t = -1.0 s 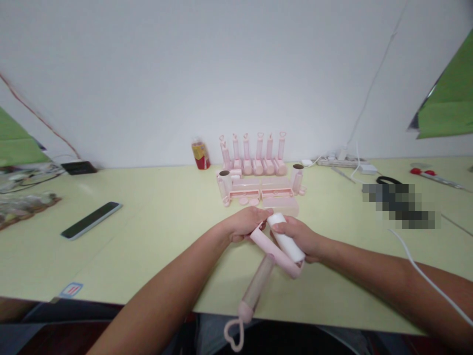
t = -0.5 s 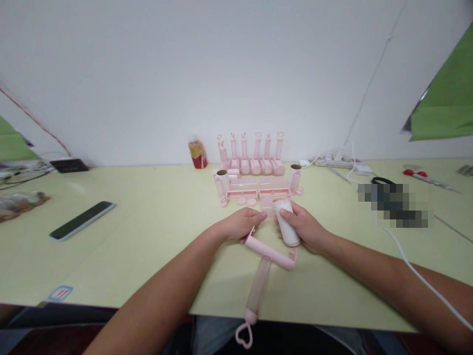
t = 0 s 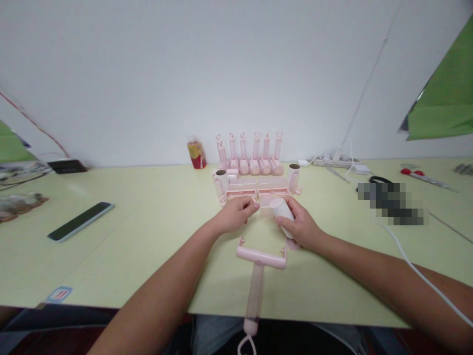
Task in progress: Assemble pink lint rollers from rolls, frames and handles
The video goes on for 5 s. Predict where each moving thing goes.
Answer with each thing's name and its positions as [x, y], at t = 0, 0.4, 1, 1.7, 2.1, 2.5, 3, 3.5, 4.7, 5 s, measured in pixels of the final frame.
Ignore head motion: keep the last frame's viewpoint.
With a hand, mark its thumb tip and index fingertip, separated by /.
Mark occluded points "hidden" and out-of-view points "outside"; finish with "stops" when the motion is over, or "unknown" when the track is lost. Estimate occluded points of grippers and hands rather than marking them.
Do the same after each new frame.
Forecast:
white lint roll: [285, 219] [278, 218] [279, 220] [299, 192] [305, 194] stops
pink roller frame: [261, 256] [261, 256] [261, 256] [261, 256] [261, 256] [261, 256] [261, 256] [261, 256] [256, 225] [261, 211]
translucent pink handle tube: [255, 291] [255, 291] [255, 291] [255, 291] [255, 291] [255, 291] [255, 291] [255, 291] [272, 231] [273, 216]
round pink end cap: [278, 205] [268, 211] [267, 214] [268, 215] [269, 229] [269, 229] stops
round pink end cap: [293, 244] [293, 244] [293, 244] [293, 244] [293, 244] [293, 244] [290, 243] [283, 227] hidden hidden
left hand: [262, 206]/[253, 215] [272, 223]/[268, 210] [272, 227]/[268, 212] [271, 225]/[268, 216] [271, 239]/[272, 227] [272, 239]/[271, 228] [273, 238]/[272, 227] [271, 225]/[264, 229] [269, 208]/[255, 217] [265, 204]/[262, 204]
right hand: [276, 219]/[274, 205] [272, 227]/[267, 209] [273, 230]/[264, 214] [294, 196]/[299, 183] [300, 192]/[310, 183] [305, 190]/[307, 179] [297, 245]/[301, 243] [287, 225]/[296, 229] [278, 240]/[281, 242] [281, 226]/[283, 231]

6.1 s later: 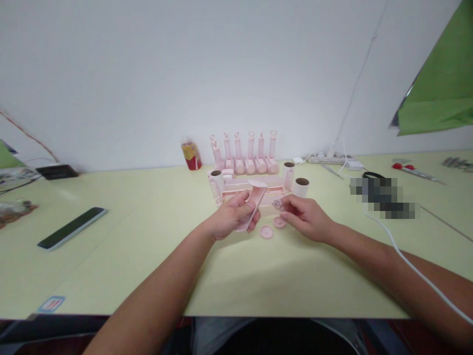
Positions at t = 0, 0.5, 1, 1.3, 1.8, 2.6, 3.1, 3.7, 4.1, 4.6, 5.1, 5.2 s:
pink roller frame: [253, 207] [269, 209] [275, 216] [277, 217] [278, 214] stops
translucent pink handle tube: [279, 205] [274, 241] [272, 256] [273, 251] [273, 244] [272, 236] [272, 229] [271, 221] [272, 222] [271, 215] [274, 223] [273, 223]
left hand: [260, 204]/[260, 204] [260, 212]/[260, 212] [267, 215]/[267, 215] [271, 222]/[273, 217] [268, 237]/[260, 219] [269, 229]/[265, 228] [266, 230]/[264, 228] [269, 227]/[265, 224] [275, 227]/[280, 215] [270, 221]/[267, 216] [281, 229]/[273, 228] [281, 230]/[273, 230]
right hand: [283, 215]/[286, 214] [285, 245]/[281, 245] [283, 256]/[277, 253] [282, 252]/[272, 242] [283, 248]/[274, 239] [282, 242]/[271, 234] [282, 235]/[277, 233] [278, 227]/[272, 219] [278, 230]/[276, 220] [276, 214]/[287, 228] [279, 212]/[289, 235] [279, 213]/[288, 236]

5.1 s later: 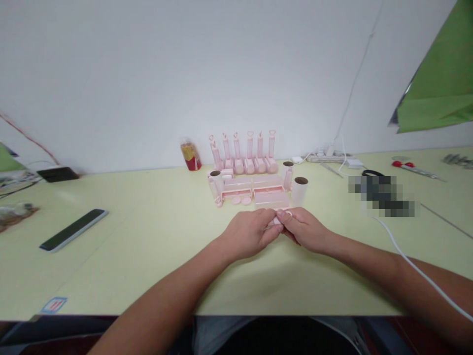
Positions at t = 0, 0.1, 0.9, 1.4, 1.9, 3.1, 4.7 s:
translucent pink handle tube: [273, 222] [272, 223] [263, 211] [248, 208] [257, 216] [298, 196] [301, 195]
pink heart-shaped handle cap: [287, 214] [287, 215] [284, 209] [307, 204] [303, 201] hidden hidden
left hand: [279, 228]/[272, 228] [280, 229]/[272, 229] [274, 216]/[272, 219] [254, 197]/[253, 196] [262, 201]/[257, 201] [270, 209]/[267, 212] [217, 148]/[208, 146]
right hand: [278, 211]/[287, 234] [277, 212]/[287, 235] [286, 202]/[294, 225] [305, 206]/[320, 214] [301, 204]/[310, 211] [298, 191]/[300, 188] [303, 186]/[307, 181]

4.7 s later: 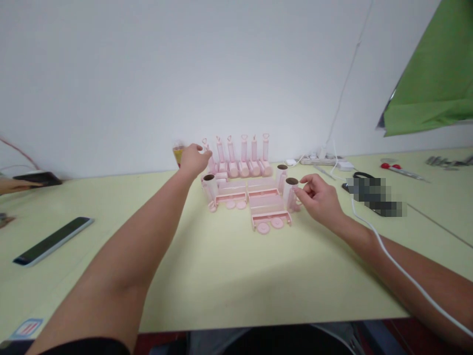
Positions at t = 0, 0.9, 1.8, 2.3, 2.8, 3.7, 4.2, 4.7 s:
pink roller frame with handle: [212, 166] hidden [170, 174] [171, 181] [179, 183] [257, 261] [249, 267] [235, 252]
translucent roller cover: hidden hidden [227, 179] [219, 215] [224, 215] stops
white lint roll: hidden hidden [191, 167] [195, 175] [204, 179] [274, 257] [269, 261] [276, 233]
right hand: [297, 190]/[300, 184] [291, 197]/[291, 186] [239, 198]/[238, 175] [236, 219]/[230, 207] [226, 208]/[221, 193] [262, 261]/[256, 240] [258, 263]/[255, 250] [267, 227]/[269, 224]

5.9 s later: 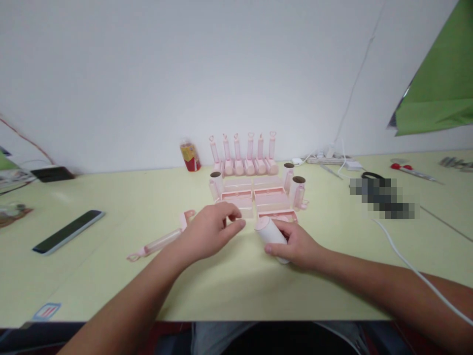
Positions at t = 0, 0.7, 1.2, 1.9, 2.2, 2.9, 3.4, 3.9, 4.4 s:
white lint roll: [273, 238] [272, 245] [274, 244] [273, 237] [273, 237] [273, 238] [258, 222] stops
round pink end cap: [262, 224] [257, 240] [258, 240] [245, 220] [241, 224] [231, 231] [224, 235] stops
left hand: [243, 223]/[239, 223] [262, 244]/[259, 239] [255, 246]/[263, 238] [244, 228]/[248, 219] [225, 229]/[230, 223] [269, 247]/[270, 226] [248, 216]/[248, 209] stops
right hand: [265, 251]/[260, 235] [270, 266]/[260, 246] [271, 263]/[260, 243] [269, 252]/[263, 237] [269, 252]/[263, 236] [269, 254]/[260, 234] [278, 231]/[263, 221] [280, 230]/[266, 219] [278, 233]/[267, 220]

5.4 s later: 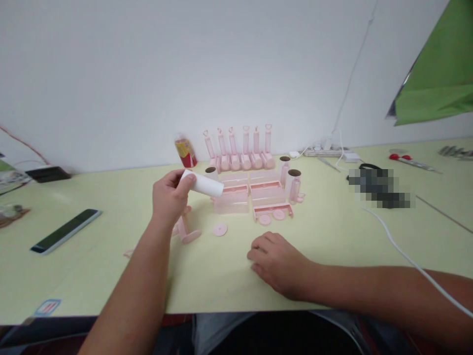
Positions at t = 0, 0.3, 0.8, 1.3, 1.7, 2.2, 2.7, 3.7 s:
white lint roll: [203, 184] [196, 194] [198, 201] [199, 201] [198, 201] [200, 201] stops
round pink end cap: [278, 259] [278, 270] hidden hidden hidden [235, 226] hidden hidden
left hand: [191, 177]/[191, 175] [193, 185]/[188, 180] [203, 194]/[198, 187] [206, 195]/[199, 188] [206, 195]/[199, 190] [207, 198]/[201, 191] [208, 198]/[202, 191] [173, 227]/[170, 223]
right hand: [255, 265]/[256, 265] [258, 244]/[265, 253] [272, 295]/[268, 286] [281, 301]/[272, 285] [242, 281]/[234, 253] [218, 281]/[214, 242] [217, 273]/[214, 235] [231, 259]/[222, 238]

